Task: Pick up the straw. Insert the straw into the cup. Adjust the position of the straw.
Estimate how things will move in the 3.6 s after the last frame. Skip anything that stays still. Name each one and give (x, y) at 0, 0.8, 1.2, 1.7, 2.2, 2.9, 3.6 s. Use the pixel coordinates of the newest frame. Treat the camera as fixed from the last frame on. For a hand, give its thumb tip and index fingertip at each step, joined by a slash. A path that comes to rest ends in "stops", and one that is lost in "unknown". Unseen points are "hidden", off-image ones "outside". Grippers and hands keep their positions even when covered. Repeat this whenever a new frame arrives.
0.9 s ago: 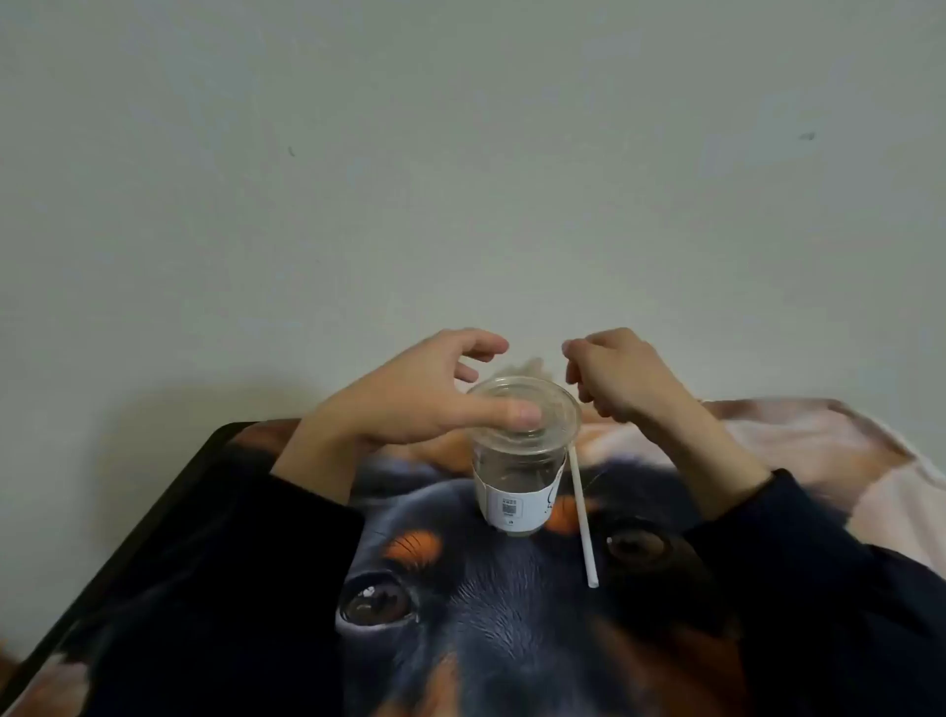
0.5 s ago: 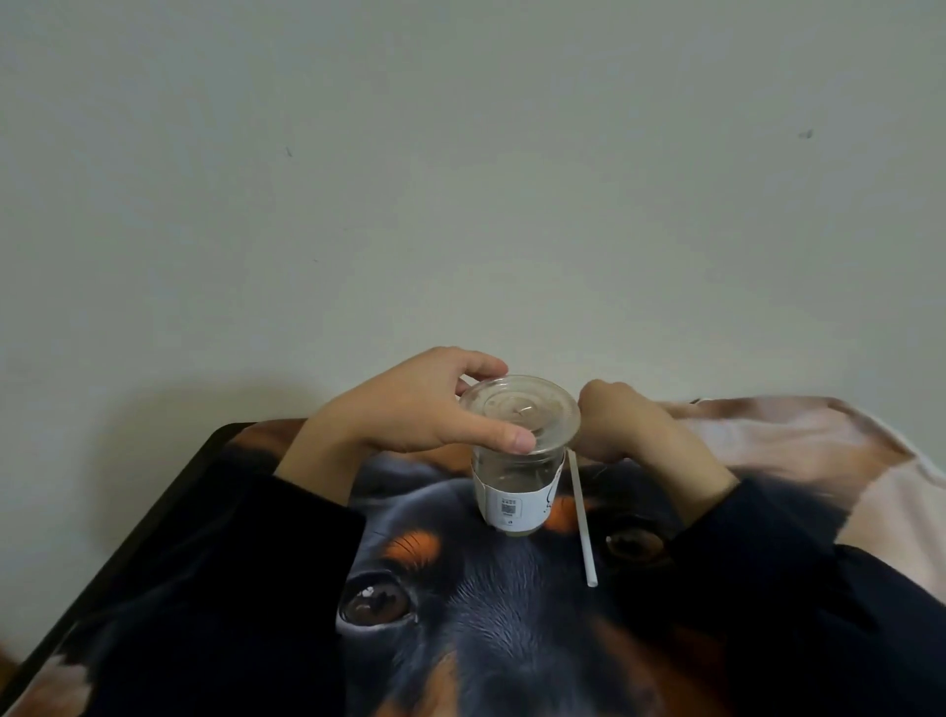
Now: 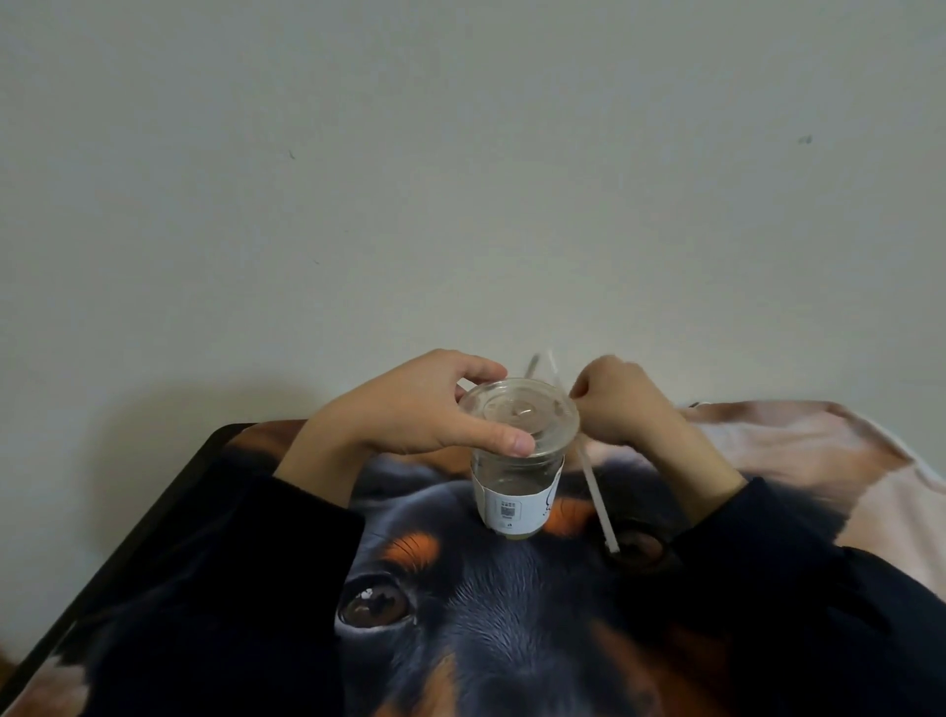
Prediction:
white plastic straw: (581, 452) (577, 249) (564, 255) (563, 268) (530, 305) (517, 386) (513, 388)
left hand: (526, 445)/(511, 372) (535, 442)/(511, 366) (534, 441)/(510, 363) (536, 445)/(511, 365) (537, 447)/(514, 377) (529, 446)/(529, 403) (531, 447)/(533, 399)
right hand: (555, 402)/(584, 420) (581, 234)/(591, 247) (566, 240)/(579, 257) (566, 248)/(583, 269) (536, 269)/(551, 287) (504, 397)/(520, 392) (498, 397)/(517, 395)

